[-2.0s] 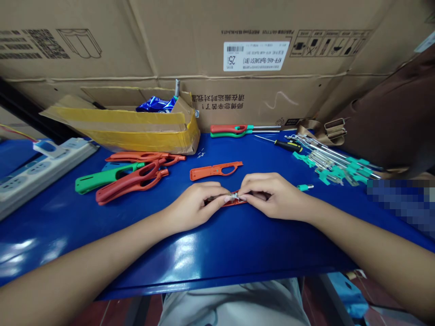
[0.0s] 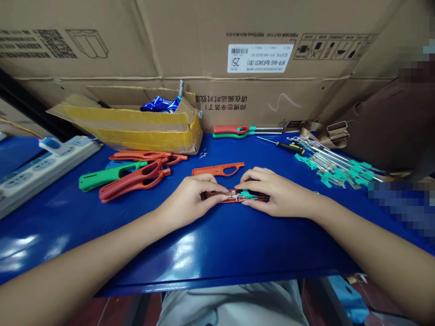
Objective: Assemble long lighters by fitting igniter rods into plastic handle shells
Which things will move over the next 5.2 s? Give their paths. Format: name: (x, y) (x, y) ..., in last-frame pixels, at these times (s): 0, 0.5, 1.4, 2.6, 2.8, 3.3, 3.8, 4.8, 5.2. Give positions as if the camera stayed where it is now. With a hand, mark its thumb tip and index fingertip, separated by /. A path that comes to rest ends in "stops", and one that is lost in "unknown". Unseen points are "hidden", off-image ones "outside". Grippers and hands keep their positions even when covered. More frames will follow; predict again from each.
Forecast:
left hand: (225, 196)/(232, 193) (227, 197)/(233, 194) (223, 192)/(228, 193) (225, 198)/(236, 192) (227, 200)/(240, 196) (227, 199)/(238, 197) (219, 200)/(241, 196) (215, 201)/(240, 196) (216, 202)/(242, 196)
right hand: (245, 203)/(236, 195) (245, 202)/(236, 194) (251, 216)/(230, 196) (259, 191)/(254, 191) (254, 199)/(252, 198) (252, 196)/(252, 196) (253, 196)/(252, 198) (254, 191)/(251, 193) (254, 191)/(254, 193)

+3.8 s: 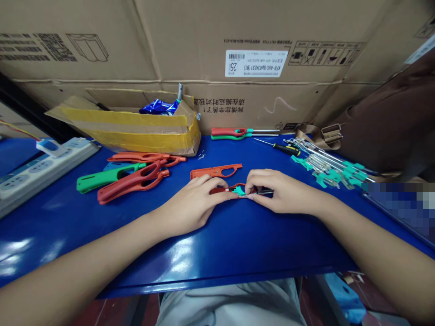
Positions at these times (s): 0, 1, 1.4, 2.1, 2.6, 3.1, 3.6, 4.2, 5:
orange handle cover half: (215, 171) (215, 171) (215, 171) (215, 171) (215, 171) (215, 171) (215, 173) (228, 171) (233, 186)
left hand: (217, 201)/(239, 197) (213, 202)/(238, 197) (214, 203)/(240, 197) (215, 202)/(239, 197) (217, 201)/(238, 199) (219, 201)/(238, 199) (208, 179)/(209, 173) (212, 171)/(213, 176) (221, 194)/(223, 181)
right hand: (251, 196)/(249, 199) (251, 192)/(249, 194) (251, 191)/(251, 194) (251, 191)/(252, 194) (252, 193)/(252, 192) (252, 187)/(250, 190) (256, 174)/(237, 169) (249, 183)/(240, 154) (247, 192)/(242, 179)

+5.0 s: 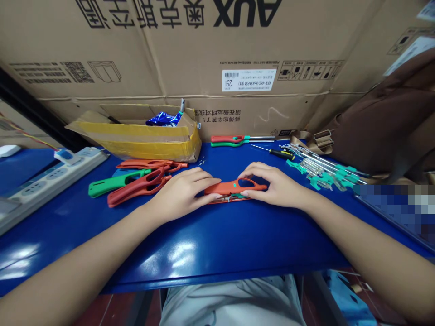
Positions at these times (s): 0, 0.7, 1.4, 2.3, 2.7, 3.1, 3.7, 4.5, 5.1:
orange lighter shell with igniter rod: (230, 199) (229, 200) (228, 200) (231, 198) (230, 199) (230, 200) (230, 199) (230, 192) (231, 187)
left hand: (219, 196)/(221, 184) (217, 203)/(215, 196) (216, 203)/(216, 196) (218, 202)/(218, 195) (218, 202)/(218, 194) (218, 203)/(219, 194) (219, 202)/(218, 197) (222, 194)/(219, 190) (217, 190)/(214, 186)
right hand: (244, 194)/(239, 182) (240, 201)/(233, 189) (240, 200)/(234, 190) (240, 201)/(235, 190) (240, 202)/(235, 190) (241, 203)/(236, 190) (239, 203)/(236, 191) (241, 196)/(240, 186) (250, 190)/(250, 188)

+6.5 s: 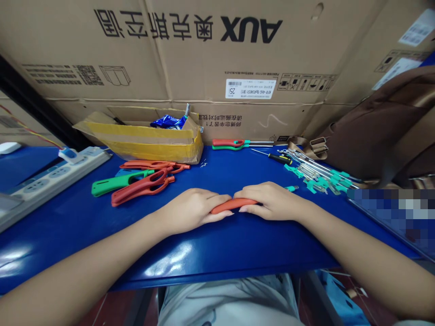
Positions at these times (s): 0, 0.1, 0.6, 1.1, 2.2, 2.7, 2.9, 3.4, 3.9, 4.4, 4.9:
orange lighter shell with igniter rod: (231, 206) (230, 203) (229, 197) (231, 196) (216, 182) (217, 184) (216, 184) (212, 185) (217, 191) (218, 193) (228, 187)
orange handle cover half: (231, 203) (230, 200) (229, 194) (231, 194) (216, 180) (217, 182) (216, 182) (212, 184) (217, 190) (219, 192) (228, 186)
green plastic collar: (291, 188) hidden hidden hidden (262, 174) (260, 177) (261, 176) (256, 179) (247, 182) (247, 189) (256, 179)
left hand: (230, 217)/(233, 204) (228, 216)/(231, 201) (224, 205)/(228, 197) (221, 199)/(228, 193) (211, 187)/(215, 180) (213, 189)/(216, 183) (216, 190)/(219, 183) (219, 192)/(214, 192) (227, 189)/(220, 199) (232, 196)/(219, 205) (224, 192)/(229, 184)
right hand: (241, 211)/(234, 205) (242, 209)/(237, 201) (248, 196)/(255, 197) (241, 200)/(247, 196) (261, 179)/(258, 173) (260, 180)/(262, 182) (260, 180)/(260, 182) (257, 182)/(252, 183) (249, 188)/(242, 183) (247, 191)/(244, 191) (256, 183)/(255, 181)

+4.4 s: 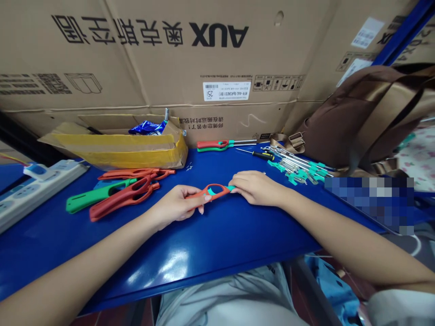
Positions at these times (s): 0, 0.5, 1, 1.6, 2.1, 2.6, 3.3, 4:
orange lighter shell with igniter rod: (204, 196) (213, 189) (210, 193) (214, 190) (214, 192) (218, 196) (219, 197) (227, 200)
orange handle cover half: (204, 195) (213, 187) (210, 191) (215, 188) (214, 189) (218, 193) (220, 194) (227, 197)
green plastic collar: (232, 188) (240, 178) (237, 184) (243, 181) (241, 181) (244, 186) (246, 187) hidden
black and yellow screwdriver: hidden hidden hidden hidden (259, 155) (232, 158) (218, 161) (233, 157)
left hand: (215, 197)/(206, 207) (209, 194)/(214, 186) (207, 199)/(209, 192) (205, 197)/(206, 186) (205, 198)/(207, 188) (208, 203)/(212, 191) (209, 205)/(212, 192) (215, 212)/(219, 193)
right hand: (231, 190)/(230, 190) (240, 181)/(239, 179) (236, 186)/(238, 189) (241, 185)/(245, 182) (263, 158)/(264, 153) (236, 161)/(236, 157) (220, 163)/(224, 165) (241, 141)/(238, 153)

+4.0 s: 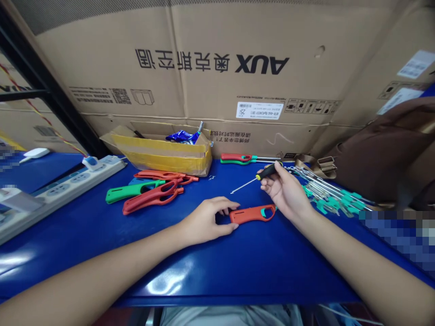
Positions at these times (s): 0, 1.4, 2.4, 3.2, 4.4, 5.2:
black and yellow screwdriver: (264, 174) (262, 180) (263, 182) (267, 202) (262, 186) (264, 185)
left hand: (237, 227)/(243, 208) (236, 211)/(239, 211) (237, 213)/(238, 214) (243, 235)/(245, 233) (240, 223)/(243, 214) (239, 221)/(242, 219)
right hand: (272, 159)/(267, 170) (261, 174)/(264, 173) (261, 176)/(265, 174) (260, 208)/(257, 193) (246, 198)/(266, 166) (253, 191)/(269, 164)

